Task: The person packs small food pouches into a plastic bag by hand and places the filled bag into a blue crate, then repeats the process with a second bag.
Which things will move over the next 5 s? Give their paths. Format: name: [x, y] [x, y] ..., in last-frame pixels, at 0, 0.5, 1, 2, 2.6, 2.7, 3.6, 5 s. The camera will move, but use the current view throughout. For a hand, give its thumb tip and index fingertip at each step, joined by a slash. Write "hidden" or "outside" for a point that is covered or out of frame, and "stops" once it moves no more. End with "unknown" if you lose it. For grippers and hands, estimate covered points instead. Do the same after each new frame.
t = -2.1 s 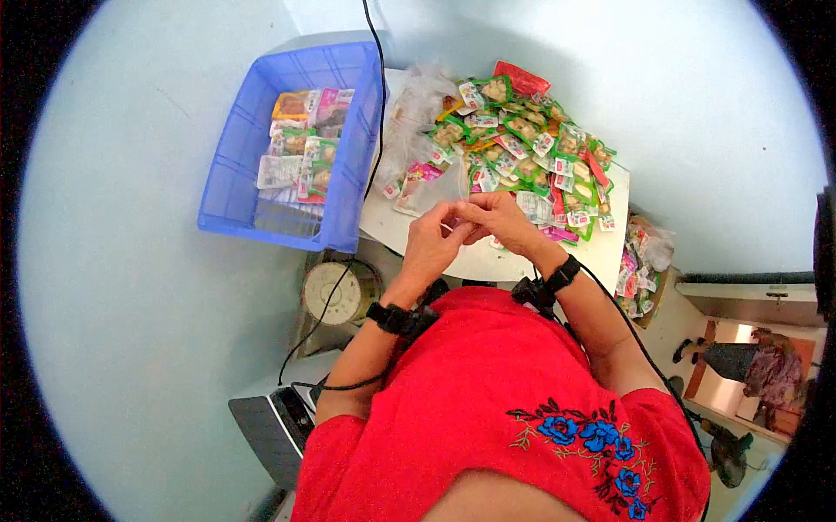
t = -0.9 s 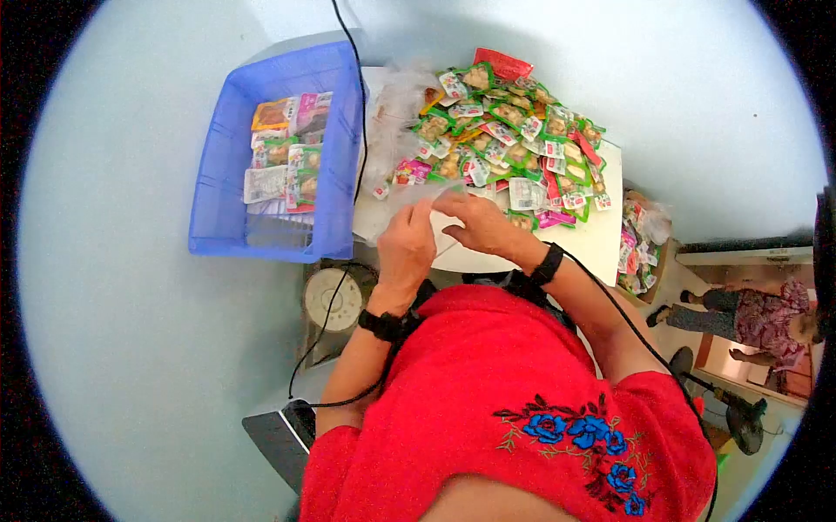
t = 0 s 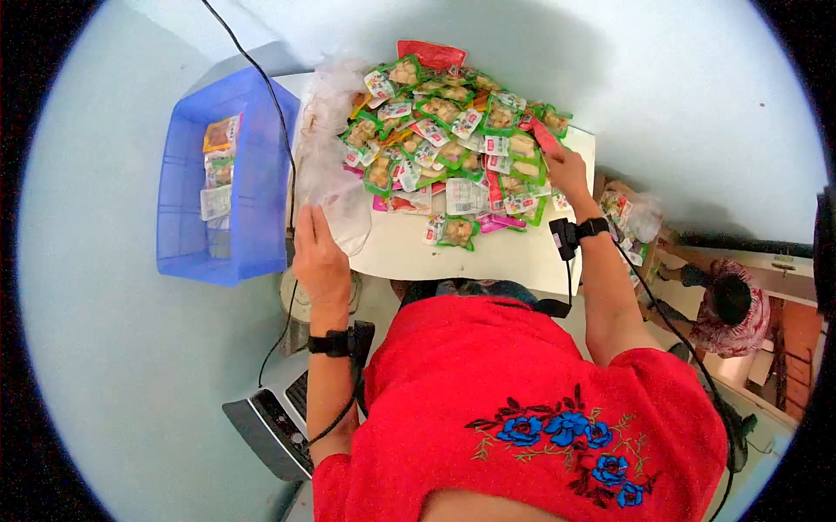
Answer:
clear plastic bag: [340, 215] [372, 205] [369, 204] [337, 199] [339, 210] [339, 212] [334, 225] [339, 237]
red and white food pouch: [545, 138] [540, 135] [545, 131] [380, 219] [344, 226] [346, 230] [331, 236] [333, 245]
pink-topped food pouch: [350, 166] [350, 166] [350, 166] [350, 166] [350, 166] [350, 166] [350, 166] [339, 190]
left hand: [321, 234]/[315, 207] [389, 246]/[387, 221] [390, 241]/[387, 213] [380, 244]/[372, 202] [377, 246]/[378, 203] [378, 249]/[378, 207] [379, 256]/[375, 235] [381, 268]/[377, 265]
right hand: [548, 158]/[547, 153] [541, 151]/[551, 136] [567, 125]/[557, 129] [394, 213]/[392, 213] [371, 229]/[368, 223] [372, 234]/[368, 228] [396, 233]/[394, 235] [334, 186]/[337, 182]

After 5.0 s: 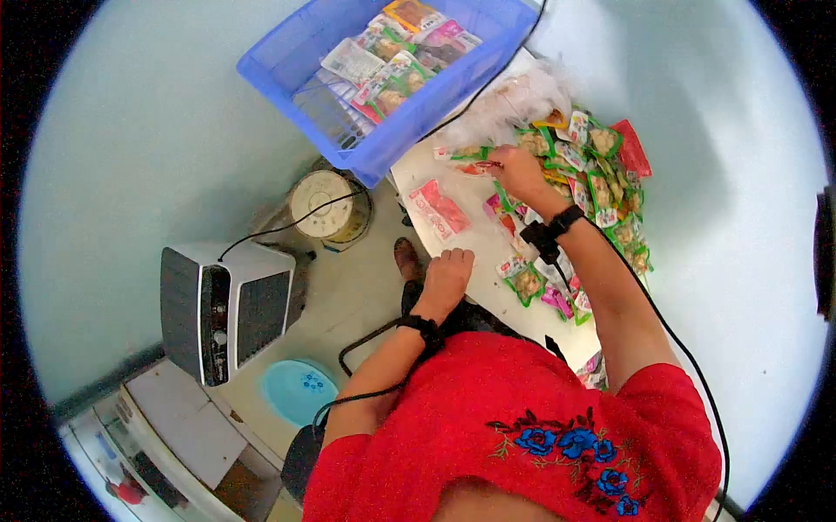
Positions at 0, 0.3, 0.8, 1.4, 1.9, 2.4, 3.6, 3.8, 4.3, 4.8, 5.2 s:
clear plastic bag: [451, 209] [458, 209] [472, 209] [478, 210] [479, 210] [484, 217] [484, 224] [481, 220] [472, 216] [475, 213] [485, 220]
red and white food pouch: [439, 210] [446, 210] [465, 211] [459, 209] [460, 214] [467, 220] [465, 228] [462, 225] [453, 220] [456, 217] [465, 223]
pink-topped food pouch: [481, 170] [544, 220] [511, 255] [476, 216] [458, 206] [481, 207] [481, 212] [480, 209] [474, 207] [476, 205] [482, 208]
red and white food pouch: [580, 275] [580, 275] [580, 275] [580, 275] [580, 275] [580, 275] [582, 300] [558, 287] [529, 277] [549, 279] [541, 274]
left hand: [463, 267]/[464, 262] [467, 252]/[465, 252] [482, 248]/[480, 247] [482, 260]/[486, 257] [483, 262]/[486, 259] [488, 261]/[483, 260] [484, 271]/[484, 268] [487, 266]/[484, 263] [476, 266]/[478, 262] [482, 253]/[481, 252] [490, 255]/[489, 255]
right hand: [490, 167]/[493, 166] [565, 221]/[562, 219] [531, 255]/[521, 249] [497, 216]/[486, 207] [478, 222]/[478, 222] [540, 257]/[537, 253] [595, 293]/[595, 290] [584, 285]/[581, 293] [555, 282]/[553, 288] [572, 285]/[569, 291] [598, 283]/[602, 284]

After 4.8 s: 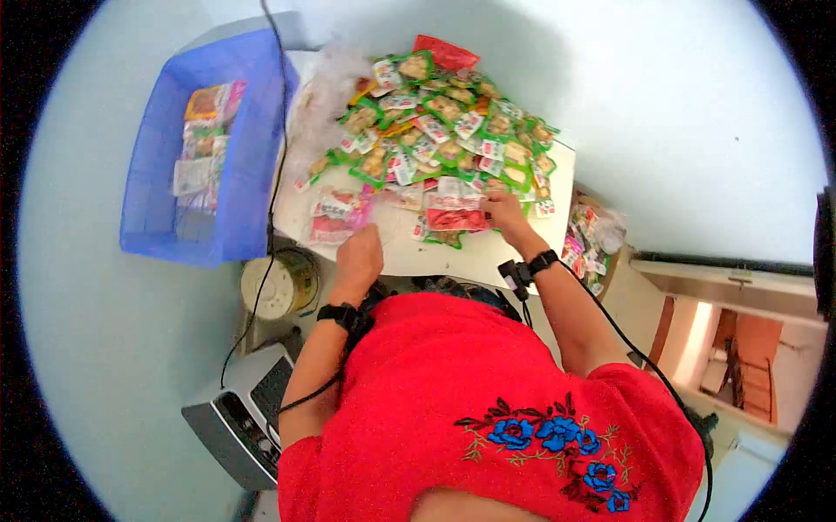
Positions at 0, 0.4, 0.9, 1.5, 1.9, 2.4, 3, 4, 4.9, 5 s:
clear plastic bag: [344, 214] [352, 214] [360, 213] [360, 211] [355, 214] [346, 215] [336, 216] [326, 219] [340, 216] [345, 215]
red and white food pouch: [332, 230] [339, 230] [350, 227] [350, 226] [347, 229] [336, 230] [327, 231] hidden hidden hidden
light green food pouch: [515, 177] [517, 180] [519, 183] [522, 187] [518, 190] [531, 197] [413, 242] [332, 232] [326, 223] [328, 222]
light green food pouch: [507, 151] [507, 151] [499, 158] [506, 171] stops
left hand: [374, 240]/[373, 239] [379, 237]/[378, 237] [390, 244]/[387, 243] [390, 244]/[389, 241] [390, 247]/[388, 242] [386, 238]/[384, 234] [375, 248]/[372, 232] [357, 254]/[358, 234] [368, 238]/[368, 225] [370, 233]/[369, 226]
right hand: [480, 203]/[481, 209] [501, 184]/[507, 181] [502, 175]/[506, 146] [528, 192]/[515, 180] [529, 195]/[517, 185] [530, 201]/[548, 181] [426, 243]/[416, 229] [356, 237]/[351, 231] [429, 185]/[426, 183] [487, 162]/[480, 162]

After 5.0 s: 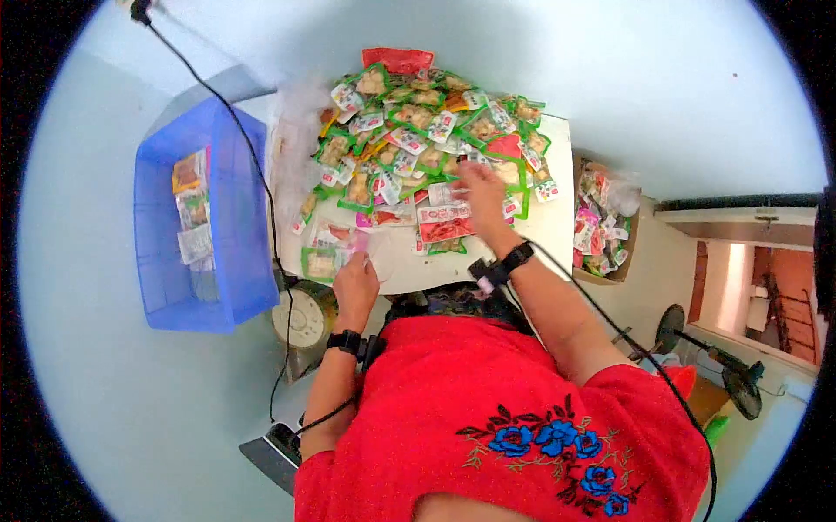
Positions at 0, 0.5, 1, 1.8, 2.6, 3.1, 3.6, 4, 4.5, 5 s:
clear plastic bag: [340, 252] [350, 243] [341, 245] [323, 256] [322, 255] [328, 252] [333, 254] [339, 253] [336, 264] [343, 285]
dark green food pouch: [533, 149] [531, 146] [542, 137] [397, 263] [330, 243] [330, 237] [331, 238] [333, 236] hidden hidden
left hand: [367, 263]/[365, 256] [373, 261]/[367, 263] [369, 263]/[365, 265] [360, 264]/[356, 267] [366, 277]/[365, 273] [361, 282]/[357, 274] [372, 295]/[360, 276] [373, 300]/[374, 296] [305, 302]/[308, 302] [310, 303]/[307, 300]
right hand: [465, 166]/[460, 166] [532, 152]/[544, 166] [542, 145]/[555, 139] [402, 264]/[399, 255] [345, 248]/[340, 248] [356, 243]/[355, 247] [389, 244]/[391, 215] [392, 232]/[385, 225] [373, 241]/[367, 232] [378, 253]/[382, 247]

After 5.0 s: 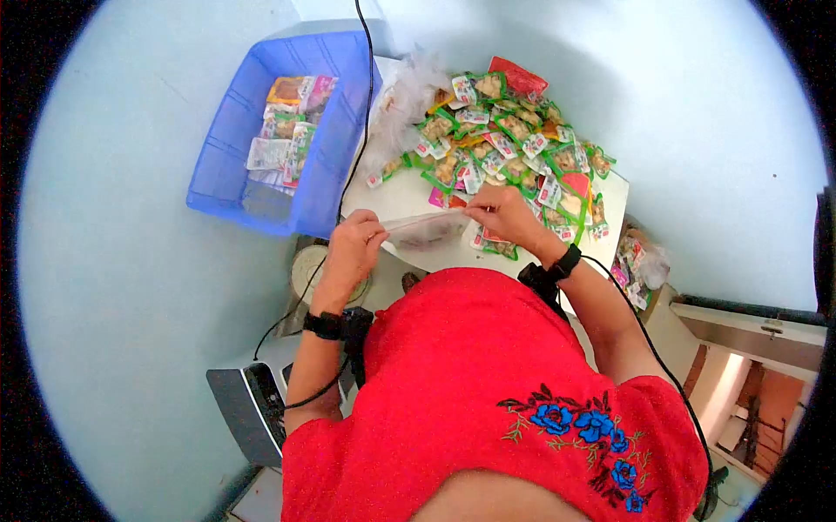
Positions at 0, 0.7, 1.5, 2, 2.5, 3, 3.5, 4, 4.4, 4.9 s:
clear plastic bag: [425, 230] [414, 224] [433, 223] [424, 228] [434, 226] [446, 228] [432, 209] [438, 242] [442, 242] [404, 242]
red and white food pouch: hidden hidden hidden hidden hidden hidden hidden [438, 249] [444, 246] [406, 241]
light green food pouch: hidden hidden hidden hidden hidden hidden hidden [392, 261] [393, 266] [366, 271]
left hand: [383, 235]/[382, 231] [369, 226]/[367, 222] [414, 220]/[412, 218] [390, 231]/[391, 232] [420, 229]/[423, 221] [423, 235]/[426, 232] [402, 199]/[402, 196] [426, 208]/[431, 197] [432, 248]/[447, 233] [340, 223]/[386, 222]
right hand: [468, 213]/[471, 211] [461, 208]/[464, 206] [468, 217]/[472, 214] [451, 222]/[454, 221] [448, 223]/[455, 222] [455, 245]/[441, 204] [440, 231]/[429, 214] [475, 254]/[455, 212] [472, 246]/[471, 193] [436, 245]/[425, 206]

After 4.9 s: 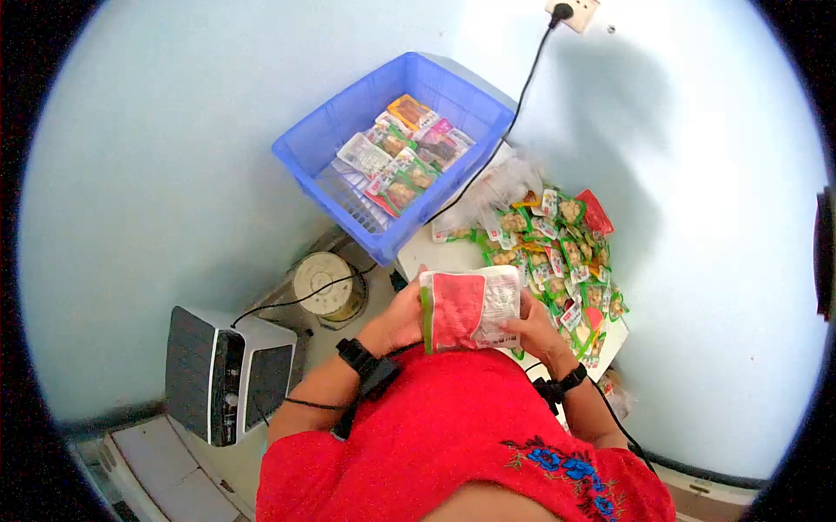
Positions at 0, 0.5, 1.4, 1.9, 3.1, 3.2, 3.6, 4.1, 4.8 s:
clear plastic bag: [470, 309] [422, 136] [352, 168] [345, 167] [344, 176] stops
red and white food pouch: [473, 309] [423, 136] [351, 169] [340, 166] [342, 174] stops
clear plastic bag: hidden hidden hidden hidden [487, 199] [490, 199] [550, 200] [619, 286] [629, 356]
bunch of clear plastic bags: [496, 192] [496, 192] [496, 192] [496, 192] [496, 192] [496, 192] [496, 192] [496, 192] [513, 183]
left hand: [430, 267]/[467, 286] [348, 220]/[333, 203] [354, 217]/[325, 200] [356, 217]/[323, 200] [351, 216]/[328, 191] [357, 215]/[332, 191] [357, 216]/[334, 194] [461, 274]/[460, 239] [477, 224]/[483, 217]
right hand: [499, 324]/[499, 289] [441, 136]/[431, 131] [354, 188]/[362, 203] [350, 192]/[336, 171] [496, 226]/[497, 223] [509, 214]/[511, 213] [595, 208]/[589, 207] [658, 300]/[650, 299] [656, 372]/[649, 372]

